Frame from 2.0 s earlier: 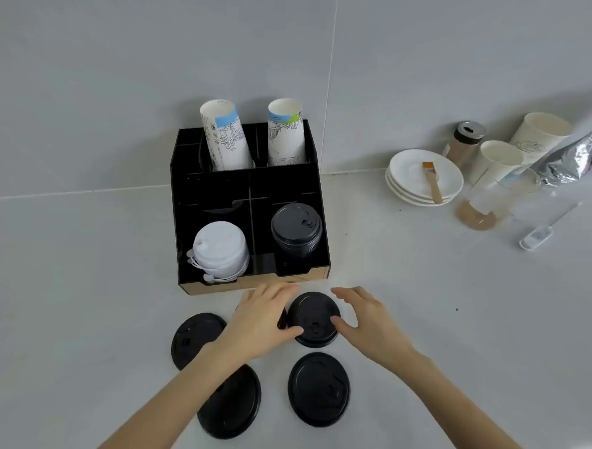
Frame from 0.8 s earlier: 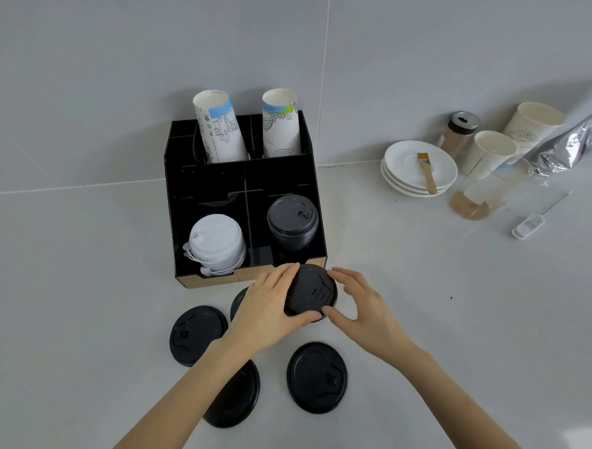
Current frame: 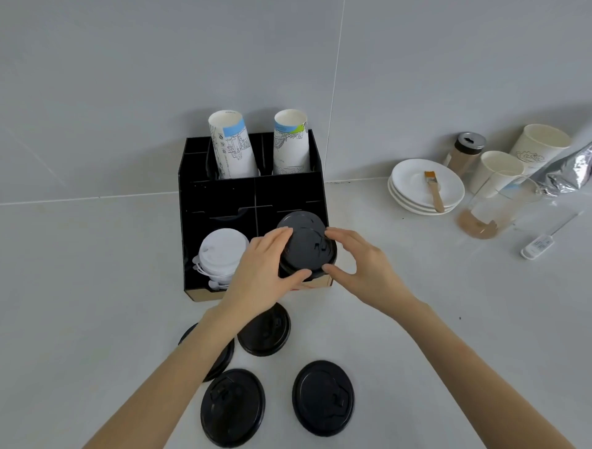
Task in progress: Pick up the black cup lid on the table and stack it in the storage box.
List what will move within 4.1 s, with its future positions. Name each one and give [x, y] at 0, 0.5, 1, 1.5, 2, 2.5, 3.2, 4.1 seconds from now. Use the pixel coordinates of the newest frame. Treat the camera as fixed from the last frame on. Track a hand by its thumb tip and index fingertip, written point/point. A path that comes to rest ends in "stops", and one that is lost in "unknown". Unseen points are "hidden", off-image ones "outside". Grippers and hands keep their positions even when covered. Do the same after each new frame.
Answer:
black cup lid: [308, 250] [302, 227] [304, 229] [300, 230] [300, 230] [300, 230] [300, 230] hidden
black cup lid: [264, 329] [264, 329] [264, 329] [264, 329] [264, 329] [263, 327] [275, 305] [304, 226]
left hand: [309, 267]/[292, 221] [302, 243]/[287, 207] [303, 245]/[289, 211] [283, 255]/[273, 220] [262, 320]/[256, 283] [265, 341]/[252, 295] [277, 329]/[266, 277] [302, 242]/[294, 210]
right hand: [324, 263]/[323, 229] [315, 238]/[316, 210] [315, 242]/[317, 214] [308, 252]/[302, 227] [288, 311]/[281, 284] [279, 335]/[276, 299] [295, 315]/[292, 275] [318, 238]/[319, 206]

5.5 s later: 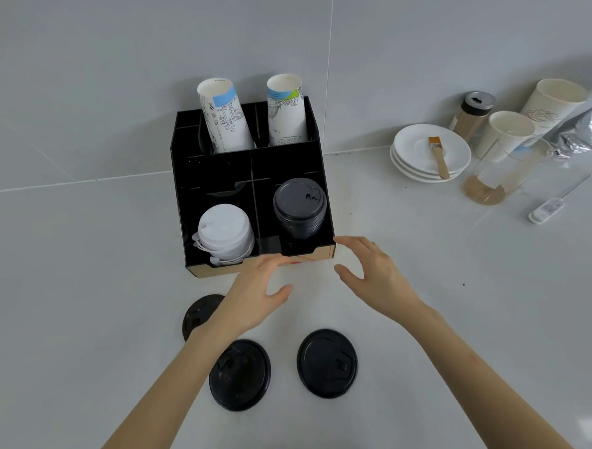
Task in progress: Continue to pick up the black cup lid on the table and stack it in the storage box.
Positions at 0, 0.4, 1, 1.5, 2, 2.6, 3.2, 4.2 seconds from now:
black cup lid: [327, 363] [327, 363] [326, 362] [324, 335] [317, 281] [302, 203] [301, 197] [298, 197]
left hand: [294, 283]/[296, 254] [320, 350]/[319, 310] [321, 378]/[321, 326] [320, 353]/[318, 306] [309, 295]/[304, 254] [294, 219]/[287, 187] [294, 211]/[286, 183] [267, 227]/[260, 196]
right hand: [337, 263]/[333, 235] [338, 335]/[337, 301] [330, 378]/[332, 327] [331, 356]/[334, 311] [323, 295]/[327, 256] [310, 217]/[314, 188] [309, 210]/[310, 184] [300, 226]/[301, 192]

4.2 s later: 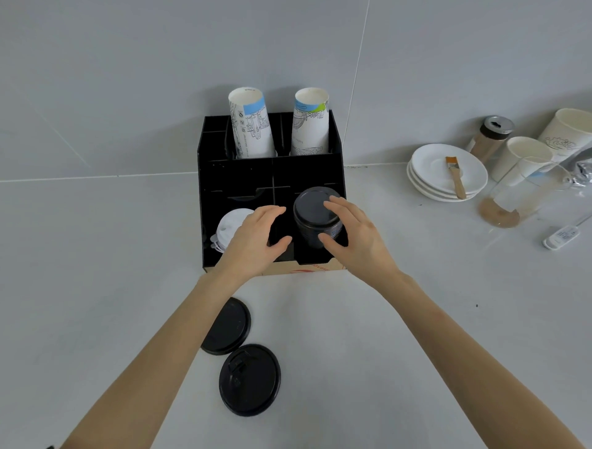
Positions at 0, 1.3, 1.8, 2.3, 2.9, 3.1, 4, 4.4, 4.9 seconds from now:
black cup lid: [250, 380] [254, 381] [279, 362] [289, 348] [294, 340] [300, 320] [320, 208] stops
left hand: [288, 234]/[283, 204] [255, 412]/[234, 353] [285, 388]/[263, 325] [274, 363]/[269, 322] [292, 358]/[281, 306] [295, 336]/[285, 288] [317, 225]/[307, 187] [318, 220]/[309, 186] [317, 218]/[308, 187]
right hand: [320, 235]/[323, 203] [260, 383]/[253, 338] [291, 358]/[286, 324] [309, 357]/[306, 323] [303, 357]/[307, 313] [310, 340]/[317, 296] [329, 224]/[339, 191] stops

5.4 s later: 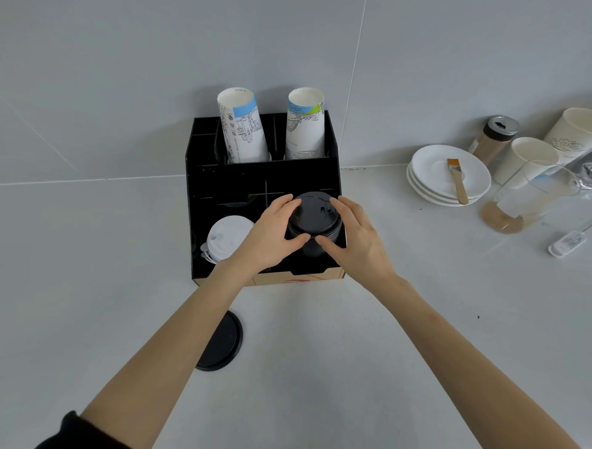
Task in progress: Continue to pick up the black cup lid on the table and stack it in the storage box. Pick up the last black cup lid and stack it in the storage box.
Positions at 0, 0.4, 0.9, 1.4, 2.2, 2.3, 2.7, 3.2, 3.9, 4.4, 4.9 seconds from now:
black cup lid: [216, 340] [216, 340] [216, 340] [213, 340] [221, 350] [219, 350] [232, 341] [256, 313] [308, 239] [314, 208] [315, 212]
left hand: [309, 232]/[299, 193] [271, 241]/[264, 204] [211, 309]/[206, 274] [211, 366]/[189, 330] [227, 367]/[193, 323] [222, 368]/[189, 327] [244, 364]/[213, 315] [262, 348]/[247, 276] [297, 254]/[292, 212] [315, 226]/[306, 182] [316, 227]/[311, 188]
right hand: [318, 236]/[330, 199] [297, 252]/[301, 214] [248, 308]/[241, 275] [226, 345]/[217, 307] [237, 355]/[227, 317] [234, 358]/[224, 319] [239, 358]/[237, 316] [267, 330]/[266, 285] [323, 258]/[327, 228] [318, 230]/[329, 203] [318, 231]/[331, 200]

